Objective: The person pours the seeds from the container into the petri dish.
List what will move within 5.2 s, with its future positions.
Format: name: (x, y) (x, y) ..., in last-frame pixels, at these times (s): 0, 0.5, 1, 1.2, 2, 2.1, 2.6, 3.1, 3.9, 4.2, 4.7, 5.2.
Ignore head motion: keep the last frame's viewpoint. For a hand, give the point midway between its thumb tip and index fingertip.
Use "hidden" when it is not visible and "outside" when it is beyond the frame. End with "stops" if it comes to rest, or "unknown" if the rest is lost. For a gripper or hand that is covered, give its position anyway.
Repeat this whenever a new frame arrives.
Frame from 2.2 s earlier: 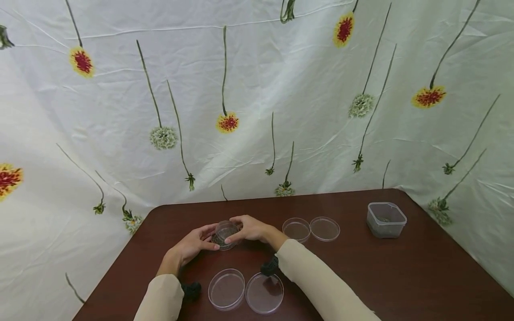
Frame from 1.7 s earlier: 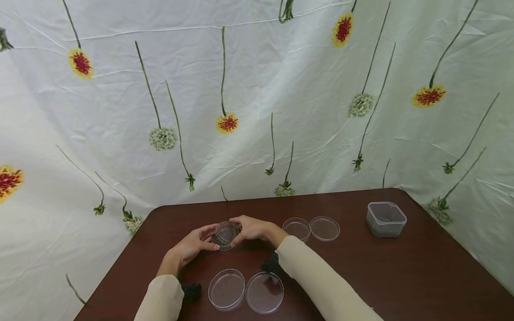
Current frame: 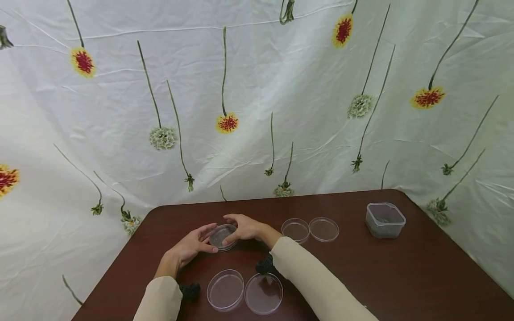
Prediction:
left hand: (207, 235) (207, 234) (205, 225) (200, 219) (205, 219) (204, 221) (204, 241) (206, 258) (209, 277) (209, 282) (210, 286) (211, 286)
right hand: (213, 229) (214, 227) (218, 218) (223, 210) (245, 202) (246, 201) (263, 198) (279, 194) (312, 197) (319, 196) (331, 191) (357, 187)

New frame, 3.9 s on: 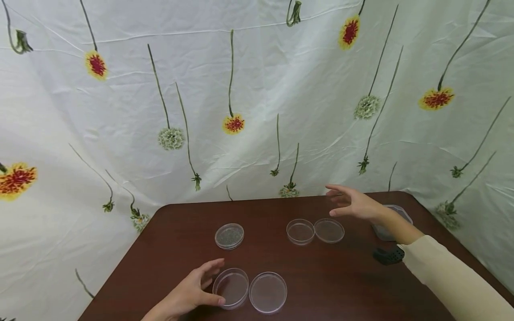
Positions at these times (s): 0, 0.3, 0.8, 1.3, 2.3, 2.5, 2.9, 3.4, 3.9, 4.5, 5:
square plastic seed container: (392, 223) (392, 223) (392, 223) (392, 223) (392, 223) (393, 223) (392, 224) (386, 222) (367, 217) (341, 211) (320, 213)
right hand: (317, 198) (324, 197) (337, 192) (363, 189) (381, 212) (382, 214) (381, 216) (376, 213) (357, 207) (332, 203) (310, 205)

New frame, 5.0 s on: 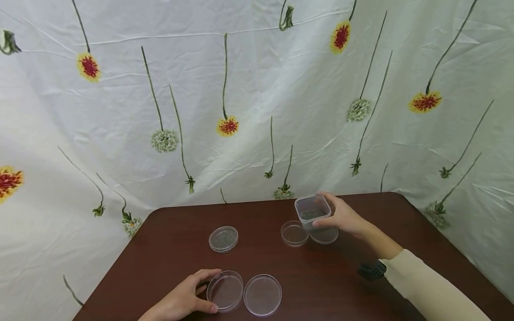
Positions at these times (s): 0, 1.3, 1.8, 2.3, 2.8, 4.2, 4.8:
square plastic seed container: (313, 213) (253, 235) (246, 244) (238, 252) (235, 257) (231, 265) (231, 267)
right hand: (304, 207) (242, 232) (234, 242) (228, 250) (224, 255) (219, 265) (217, 266)

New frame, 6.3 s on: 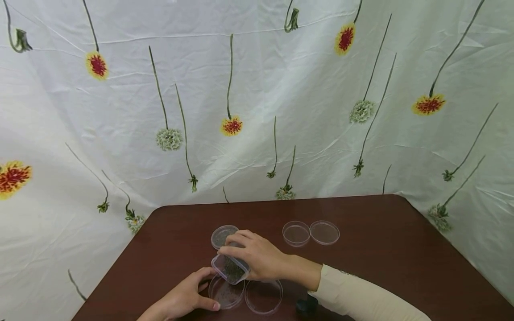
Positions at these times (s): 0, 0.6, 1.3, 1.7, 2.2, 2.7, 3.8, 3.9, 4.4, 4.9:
square plastic seed container: (232, 266) (232, 266) (231, 266) (231, 266) (232, 264) (235, 260) (237, 248) (236, 248) (237, 248) (243, 241)
right hand: (219, 266) (218, 266) (218, 266) (218, 266) (219, 263) (223, 257) (225, 247) (225, 247) (227, 241) (235, 233)

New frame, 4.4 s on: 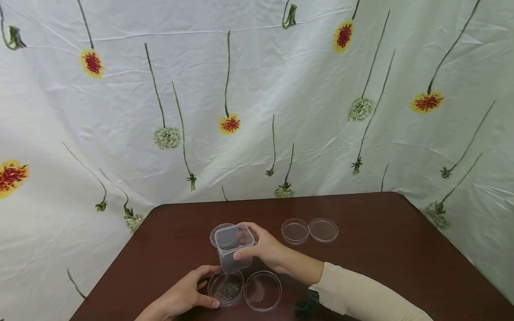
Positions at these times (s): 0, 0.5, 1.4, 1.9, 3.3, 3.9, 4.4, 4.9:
square plastic seed container: (235, 247) (242, 240) (282, 222) (294, 221) (350, 218) (368, 226) (370, 229) (370, 229)
right hand: (226, 240) (233, 231) (272, 215) (283, 213) (340, 212) (358, 219) stops

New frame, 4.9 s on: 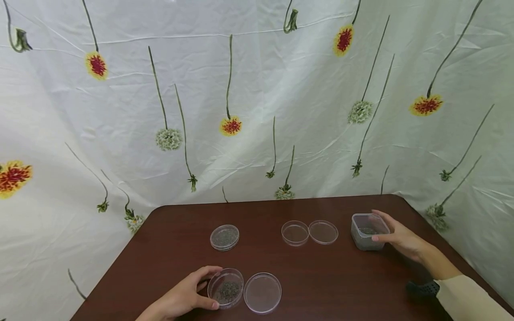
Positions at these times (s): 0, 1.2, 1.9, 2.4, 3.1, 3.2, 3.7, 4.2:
right hand: (361, 223) (344, 201) (306, 217) (282, 236) (264, 271) (263, 276) (258, 285) (255, 279)

